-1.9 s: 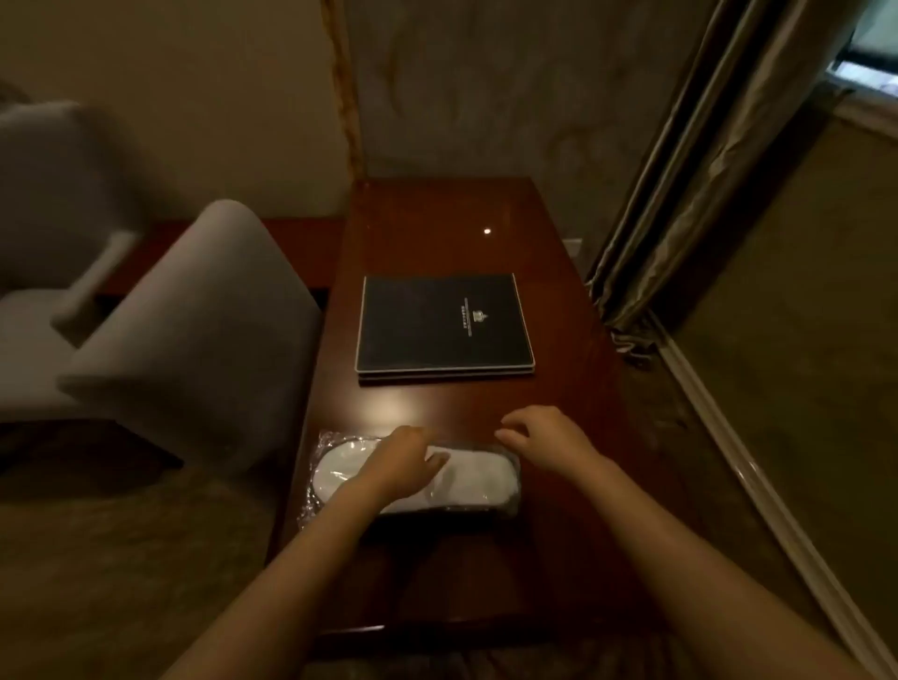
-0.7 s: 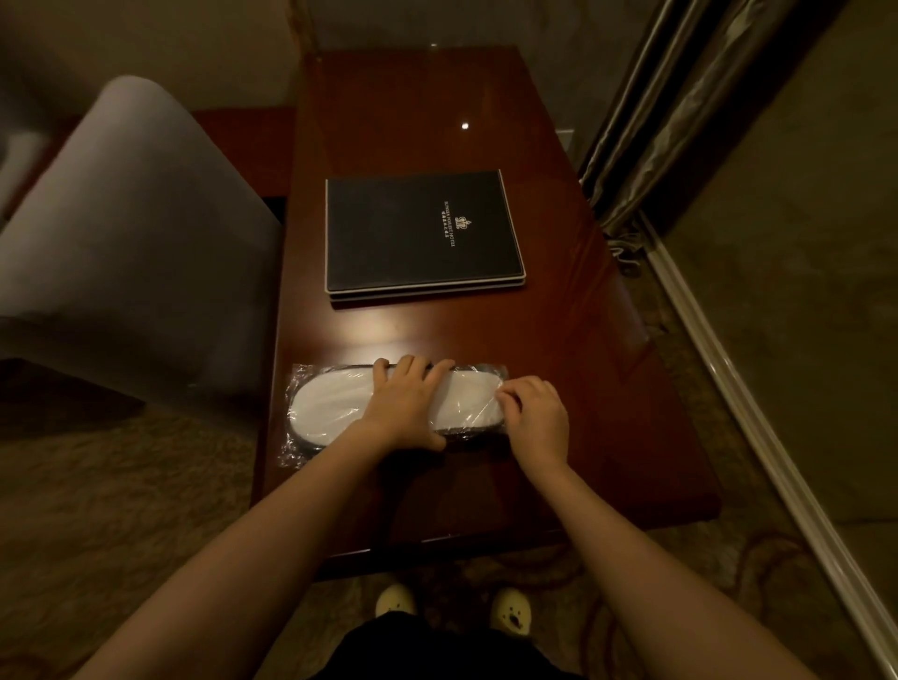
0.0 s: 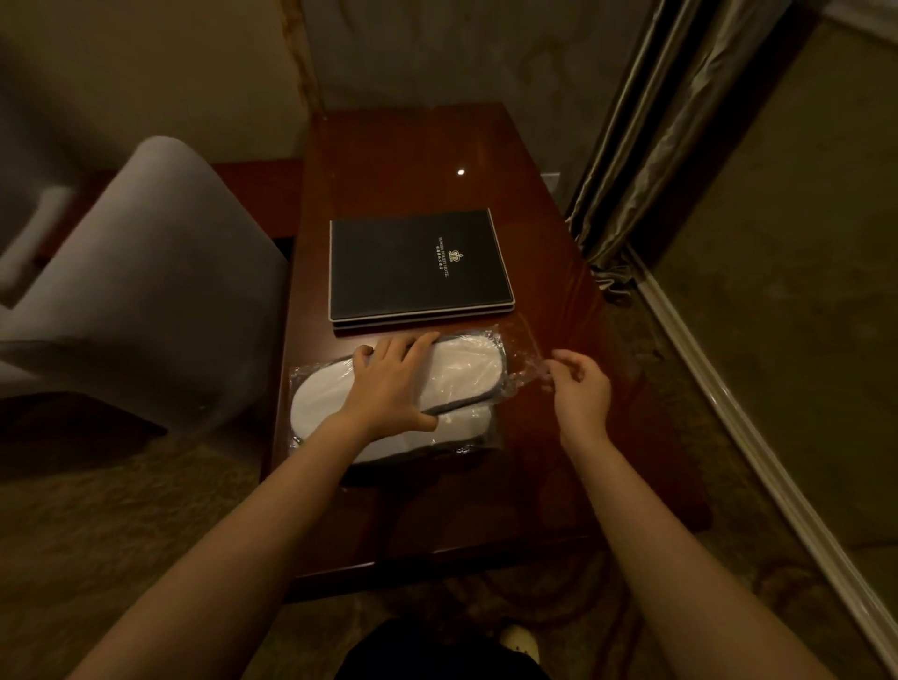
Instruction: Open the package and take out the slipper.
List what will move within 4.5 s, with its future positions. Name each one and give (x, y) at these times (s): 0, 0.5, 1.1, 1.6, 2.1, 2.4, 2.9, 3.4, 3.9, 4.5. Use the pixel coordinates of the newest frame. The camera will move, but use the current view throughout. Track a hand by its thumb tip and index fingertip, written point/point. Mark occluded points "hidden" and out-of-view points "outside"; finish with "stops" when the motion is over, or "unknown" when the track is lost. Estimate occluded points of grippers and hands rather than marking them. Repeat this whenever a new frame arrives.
white slipper with dark trim: (401, 384) (406, 376) (414, 394) (440, 390) (420, 379) (428, 359) (504, 280) (547, 241) (582, 233) (500, 247)
clear plastic wrapper: (413, 384) (413, 374) (414, 394) (410, 389) (384, 369) (383, 352) (435, 303) (444, 281) (432, 292) (446, 299)
left hand: (439, 421)/(435, 332) (435, 407)/(414, 318) (446, 424)/(440, 323) (441, 433)/(442, 328) (392, 325)/(405, 320) (378, 307)/(390, 313) (408, 298)/(416, 303) (430, 315)/(421, 265) (392, 295)/(397, 296) (408, 289)/(405, 292)
right hand: (553, 361)/(552, 350) (504, 373)/(513, 381) (498, 347)/(498, 343) (500, 353)/(497, 328) (484, 331)/(477, 315) (497, 317)/(488, 301) (513, 264)/(499, 251) (551, 230)/(540, 218) (598, 229)/(591, 218) (529, 288)/(533, 281)

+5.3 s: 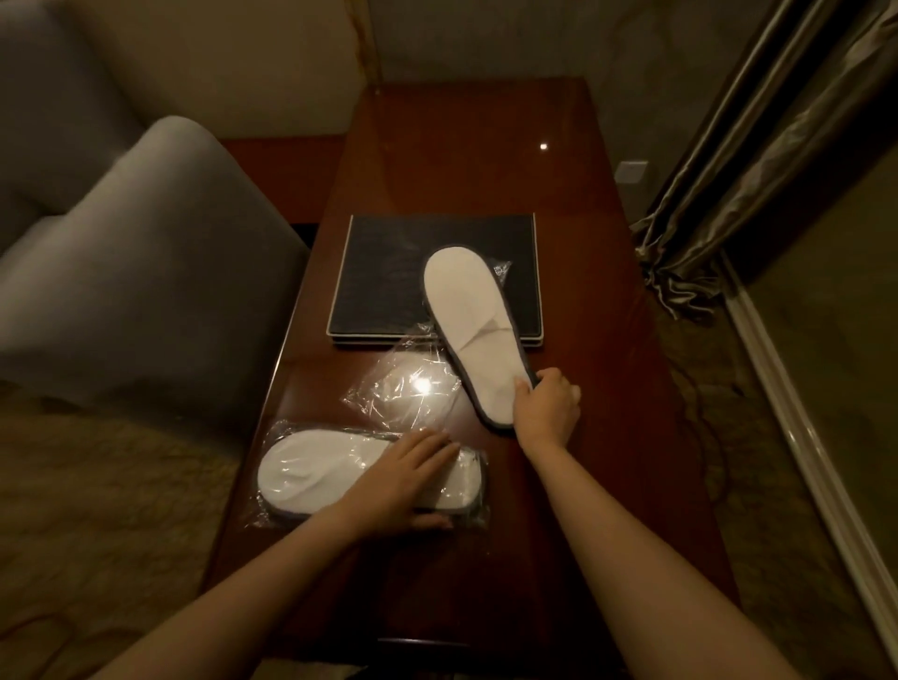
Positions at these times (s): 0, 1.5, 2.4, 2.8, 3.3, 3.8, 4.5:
white slipper with dark trim: (478, 334) (452, 375) stops
white slipper with dark trim: (368, 474) (367, 429) (380, 411) (383, 397) (382, 391) (417, 383) (453, 402)
clear plastic wrapper: (368, 475) (380, 430) (402, 406) (390, 403) (386, 401) (368, 407) (368, 439)
left hand: (454, 523)/(457, 444) (461, 458)/(444, 351) (462, 449)/(445, 333) (468, 426)/(438, 309) (469, 424)/(442, 309) (448, 445)/(425, 327) (423, 355)/(441, 332)
right hand: (526, 377)/(542, 375) (511, 367)/(516, 349) (548, 347)/(539, 340) (477, 381)/(490, 383) (484, 340)/(480, 330) (491, 347)/(491, 336) (476, 355)/(462, 337)

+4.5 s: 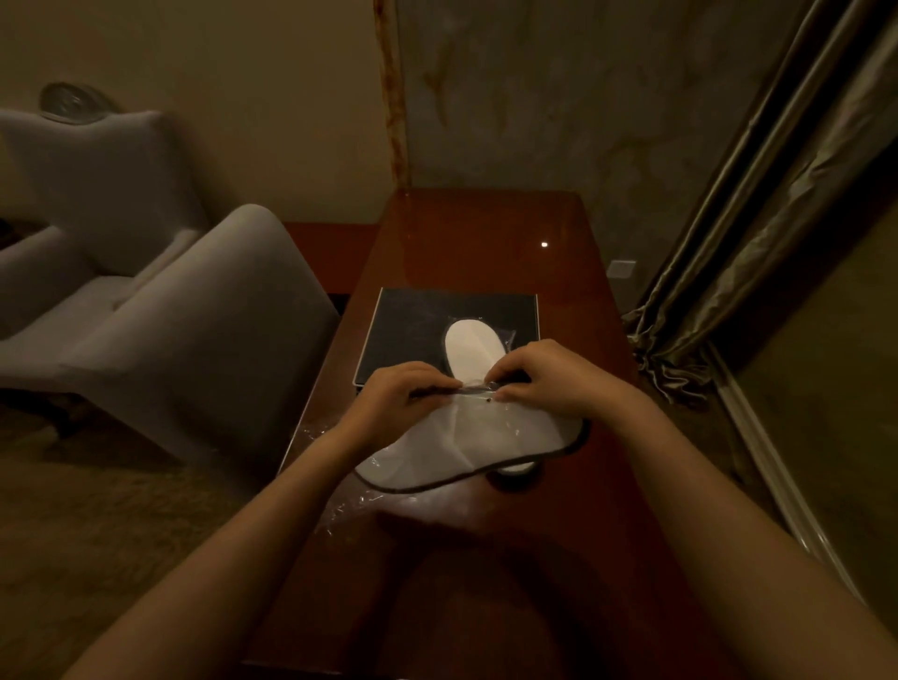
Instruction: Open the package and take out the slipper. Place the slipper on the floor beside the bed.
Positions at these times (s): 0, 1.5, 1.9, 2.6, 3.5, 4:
white slipper with dark trim: (480, 362) (480, 362) (480, 362) (541, 335) (355, 272) outside
white slipper with dark trim: (466, 440) (528, 354) (552, 348) (558, 383) (492, 294) (142, 348)
clear plastic wrapper: (400, 456) (387, 489) (372, 486) (360, 490) stops
left hand: (446, 393)/(461, 376) (405, 432)/(408, 426) (397, 446)/(411, 427) (480, 395)/(445, 387) (396, 331)/(388, 318) (14, 424)/(14, 404)
right hand: (490, 393)/(478, 380) (553, 338)/(554, 343) (578, 345)/(578, 352) (581, 388)/(577, 399) (517, 303)/(510, 315) (174, 357)/(177, 354)

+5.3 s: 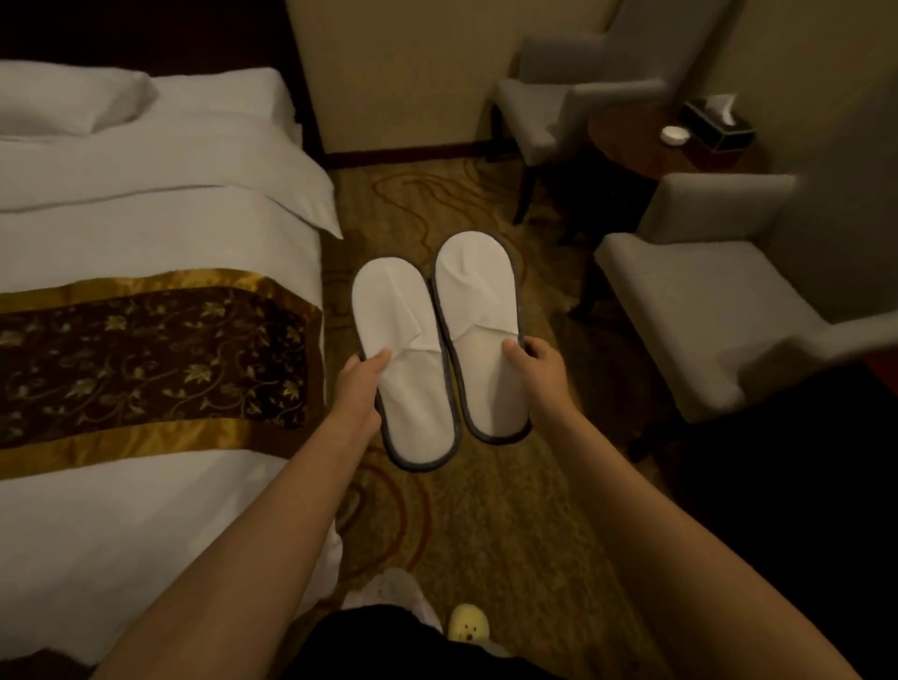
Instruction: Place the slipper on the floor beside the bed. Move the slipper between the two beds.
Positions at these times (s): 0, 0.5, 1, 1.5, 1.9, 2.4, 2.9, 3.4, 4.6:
white slipper with dark trim: (407, 359) (355, 256) (358, 198) (354, 203) (362, 225) (389, 296) (393, 356) (384, 362) (289, 213)
white slipper with dark trim: (481, 335) (408, 232) (390, 173) (365, 170) (362, 188) (380, 264) (383, 324) (379, 338) (366, 189)
left hand: (392, 351)/(382, 349) (348, 263)/(345, 268) (352, 212)/(349, 217) (351, 218)/(347, 227) (362, 238)/(357, 249) (389, 307)/(383, 316) (393, 364)/(388, 372) (382, 370)/(377, 380) (277, 212)/(248, 208)
right hand: (505, 336)/(503, 343) (426, 232)/(426, 241) (404, 176)/(407, 187) (379, 178)/(379, 186) (373, 199)/(372, 209) (386, 269)/(384, 276) (385, 327)/(383, 331) (381, 338)/(375, 337) (264, 199)/(252, 207)

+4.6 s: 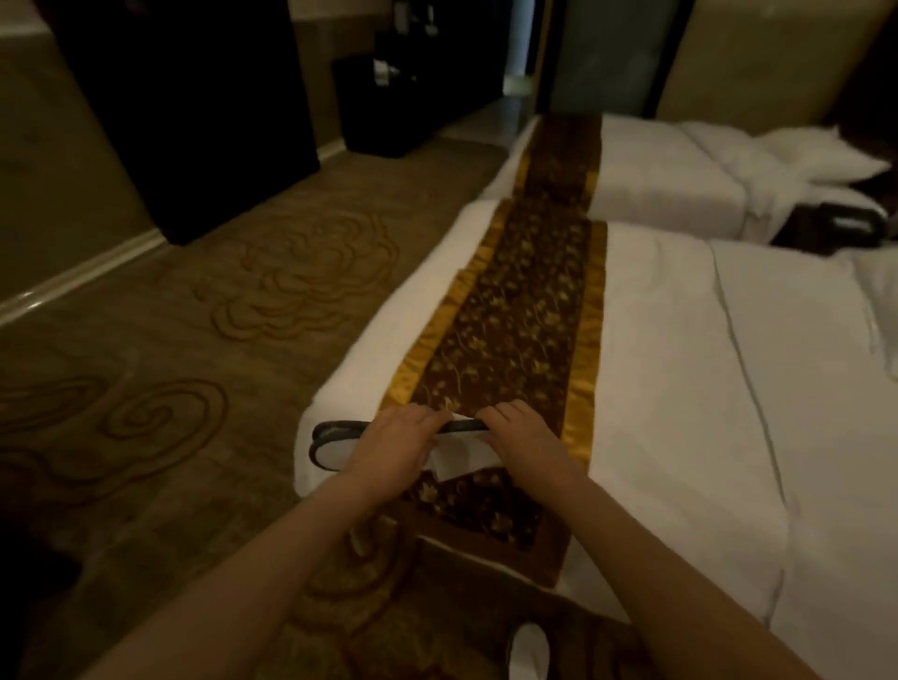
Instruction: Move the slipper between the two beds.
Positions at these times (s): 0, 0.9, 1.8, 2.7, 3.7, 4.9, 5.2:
white slipper with dark trim: (428, 449) (199, 228) (234, 138) (350, 102) (470, 98) (602, 119) (627, 133)
left hand: (436, 435)/(453, 406) (191, 213)/(206, 192) (229, 124)/(240, 119) (351, 92)/(360, 91) (472, 89)/(479, 92) (605, 110)/(610, 113) (628, 123)/(634, 126)
right hand: (486, 437)/(471, 418) (228, 202)/(233, 202) (251, 122)/(256, 126) (364, 94)/(366, 97) (479, 92)/(484, 95) (610, 111)/(616, 114) (633, 123)/(651, 125)

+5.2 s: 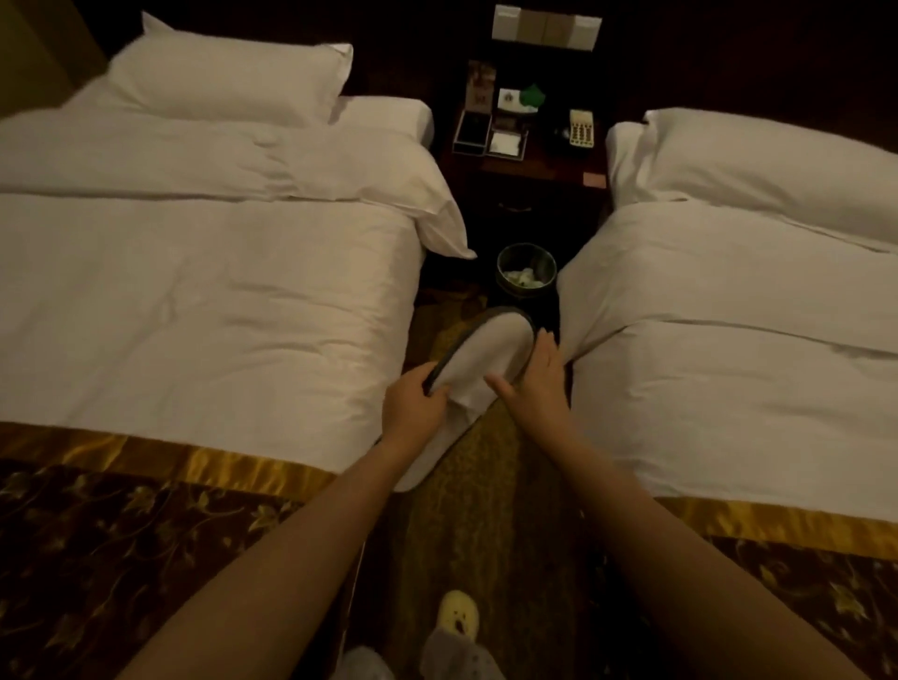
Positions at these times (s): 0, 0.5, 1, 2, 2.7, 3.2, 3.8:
white slipper with dark trim: (462, 393) (464, 424) (464, 448) (467, 445) stops
white slipper with dark trim: hidden hidden (458, 469) (461, 478) (460, 501) stops
left hand: (445, 382)/(445, 364) (449, 416)/(447, 417) (448, 461)/(440, 461) (451, 461)/(445, 466) (425, 485)/(418, 480) (430, 457)/(424, 446) (435, 449)/(432, 439)
right hand: (485, 371)/(534, 326) (453, 412)/(476, 391) (459, 444)/(464, 422) (480, 482)/(473, 472) (499, 496)/(505, 488) (506, 473)/(510, 462) (507, 458)/(510, 441)

